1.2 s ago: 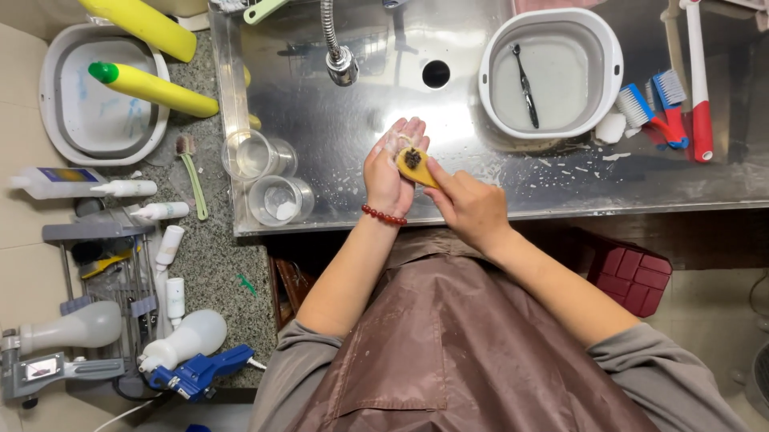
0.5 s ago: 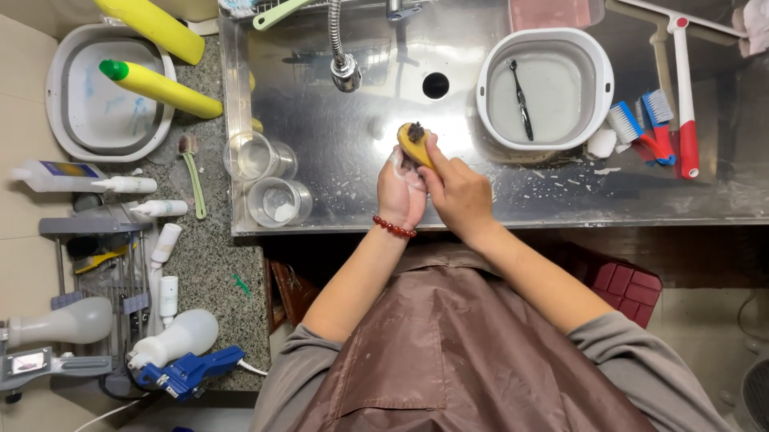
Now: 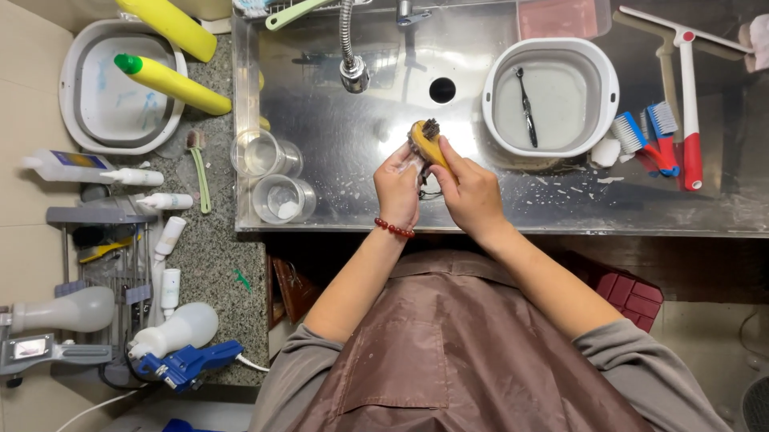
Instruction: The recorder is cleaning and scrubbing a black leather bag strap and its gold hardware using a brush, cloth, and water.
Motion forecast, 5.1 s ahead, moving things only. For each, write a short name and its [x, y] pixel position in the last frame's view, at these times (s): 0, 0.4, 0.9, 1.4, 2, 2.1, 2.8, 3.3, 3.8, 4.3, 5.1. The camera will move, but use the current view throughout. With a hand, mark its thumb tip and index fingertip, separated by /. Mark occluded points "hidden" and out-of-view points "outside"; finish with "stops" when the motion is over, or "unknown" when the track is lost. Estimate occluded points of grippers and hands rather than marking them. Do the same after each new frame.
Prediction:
wooden scrub brush: [430, 144] [424, 166] [422, 166] [417, 169] [417, 166] [420, 152] [426, 151] [413, 163] [418, 203] [516, 187] [504, 201]
black leather strap with gold hardware: [424, 187] [421, 193] [418, 195] [415, 194] [423, 197] [427, 193] [422, 189] [421, 188] [423, 160] [390, 177] [354, 178]
left hand: [418, 158]/[418, 139] [423, 170]/[427, 156] [420, 174]/[421, 154] [388, 165]/[412, 139] [390, 156]/[411, 142] [400, 159]/[414, 143] [401, 164]/[415, 133] [367, 149]/[406, 133] [354, 146]/[389, 132] [370, 161]/[359, 148] [280, 243]/[270, 241]
right hand: [435, 170]/[442, 138] [437, 183]/[436, 151] [436, 187]/[435, 153] [428, 191]/[430, 158] [423, 191]/[422, 156] [429, 178]/[433, 145] [435, 173]/[436, 140] [424, 188]/[422, 157] [432, 220]/[425, 191] [523, 195]/[528, 191] [397, 169]/[393, 163]

